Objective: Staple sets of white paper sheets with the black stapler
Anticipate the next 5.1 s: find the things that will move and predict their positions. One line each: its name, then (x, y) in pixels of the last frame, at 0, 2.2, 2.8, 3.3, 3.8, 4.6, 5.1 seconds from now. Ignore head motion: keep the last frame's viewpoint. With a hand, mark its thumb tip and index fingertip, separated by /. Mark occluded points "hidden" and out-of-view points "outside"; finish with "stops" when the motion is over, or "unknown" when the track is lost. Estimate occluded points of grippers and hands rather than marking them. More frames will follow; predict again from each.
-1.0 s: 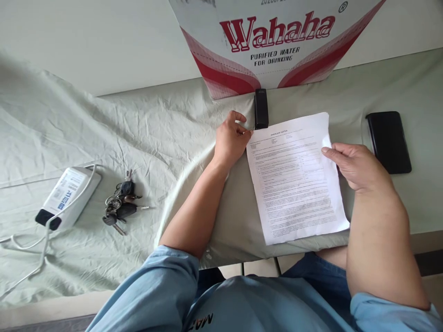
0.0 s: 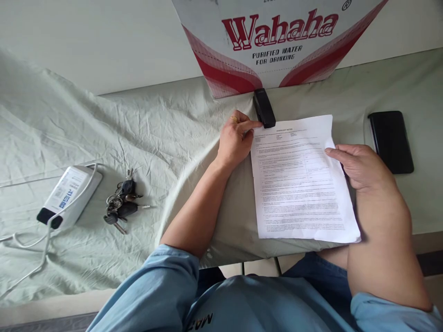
stack of white printed paper sheets: (301, 180) (308, 172) (304, 152) (301, 125) (306, 121) (316, 92) (334, 110)
left hand: (251, 131)/(260, 128) (268, 123)/(262, 137) (264, 120)/(255, 130) (246, 103)/(242, 106) (245, 102)/(242, 118) (237, 103)/(239, 116) (261, 138)/(254, 131)
right hand: (317, 153)/(325, 154) (334, 146)/(339, 137) (349, 141)/(346, 143) (327, 161)/(330, 144) (339, 151)/(352, 137) (369, 143)/(360, 132) (362, 154)/(388, 129)

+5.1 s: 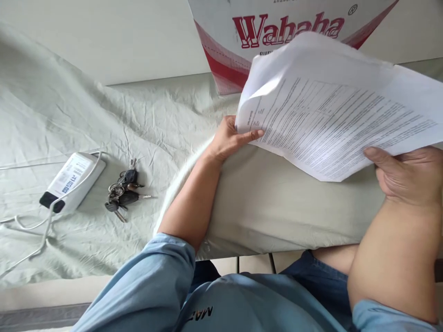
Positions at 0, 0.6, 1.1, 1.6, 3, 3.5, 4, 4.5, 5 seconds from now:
stack of white printed paper sheets: (336, 111) (337, 111) (339, 127) (324, 115) (304, 182) (304, 175) (302, 181) (305, 171) (304, 169)
left hand: (263, 135)/(257, 129) (263, 151)/(262, 133) (268, 149)/(260, 132) (264, 128)/(254, 135) (254, 134)/(263, 134) (261, 124)/(269, 109) (258, 127)/(270, 118) (268, 116)/(258, 135) (271, 113)/(251, 131)
right hand: (361, 155)/(388, 132) (353, 160)/(406, 101) (349, 163)/(386, 121) (344, 156)/(356, 139) unknown

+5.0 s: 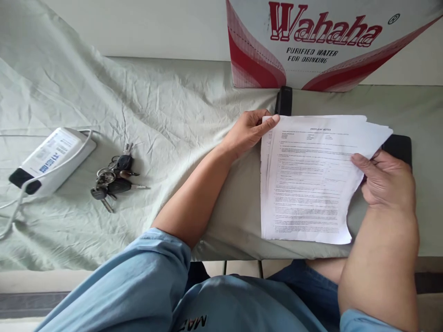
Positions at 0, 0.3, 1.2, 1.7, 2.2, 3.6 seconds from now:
stack of white printed paper sheets: (313, 177) (315, 182) (316, 174) (312, 174) (321, 130) (365, 119)
left hand: (290, 115)/(264, 130) (287, 130)/(269, 128) (286, 119)/(275, 124) (291, 133)/(278, 129) (273, 93)/(266, 98) (279, 125)/(273, 119)
right hand: (343, 156)/(354, 148) (351, 158)/(362, 158) (356, 146)/(368, 147) (352, 146)/(362, 147) (413, 144)/(373, 147) (355, 165)/(388, 138)

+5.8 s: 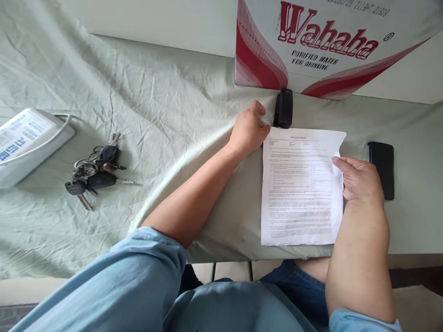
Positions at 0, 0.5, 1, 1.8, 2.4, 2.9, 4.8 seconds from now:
stack of white printed paper sheets: (302, 187) (298, 188) (301, 184) (302, 202) (307, 172) (310, 171) (305, 169)
black stapler: (283, 108) (283, 108) (284, 108) (281, 112) (284, 98) stops
left hand: (266, 128)/(267, 117) (262, 130)/(276, 135) (263, 125)/(278, 118) (270, 120)/(280, 108) (287, 129)/(270, 134) (290, 121)/(270, 131) (293, 115)/(271, 131)

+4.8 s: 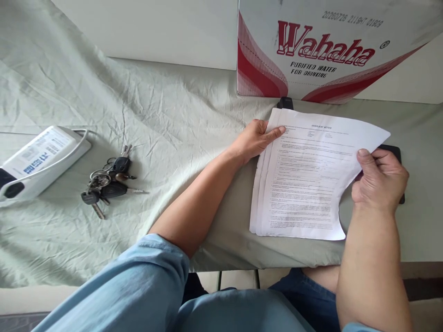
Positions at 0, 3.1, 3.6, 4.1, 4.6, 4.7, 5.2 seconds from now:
stack of white printed paper sheets: (309, 174) (369, 126) (354, 129) (313, 211) (308, 199) (307, 198) (306, 194)
left hand: (294, 122)/(273, 138) (286, 137)/(272, 135) (286, 129)/(271, 136) (281, 176)/(256, 171) (273, 139)/(272, 145) (272, 140)/(271, 146) (266, 136)/(267, 144)
right hand: (356, 148)/(365, 154) (371, 175)/(402, 145) (363, 170)/(376, 158) (352, 185)/(344, 173) (331, 166)/(333, 169) (327, 166)/(330, 168) (328, 162)/(336, 165)

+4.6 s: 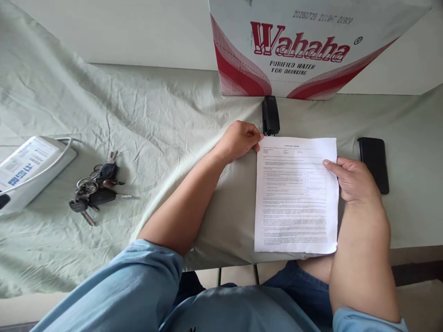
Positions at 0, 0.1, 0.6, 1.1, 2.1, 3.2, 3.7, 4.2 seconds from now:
stack of white printed paper sheets: (296, 195) (296, 194) (295, 190) (297, 187) (298, 178) (299, 170) stops
black stapler: (271, 115) (271, 115) (271, 115) (270, 114) (269, 106) stops
left hand: (260, 138)/(259, 144) (260, 138)/(259, 144) (254, 135)/(255, 142) (259, 136)/(271, 125) (264, 133)/(258, 141) (262, 107)/(256, 131) unknown
right hand: (317, 161)/(321, 164) (314, 161)/(318, 163) (314, 158)/(323, 160) (316, 155)/(325, 157) (326, 155)/(330, 151) (343, 146)/(347, 143) (337, 147)/(340, 142) (342, 145)/(348, 146)

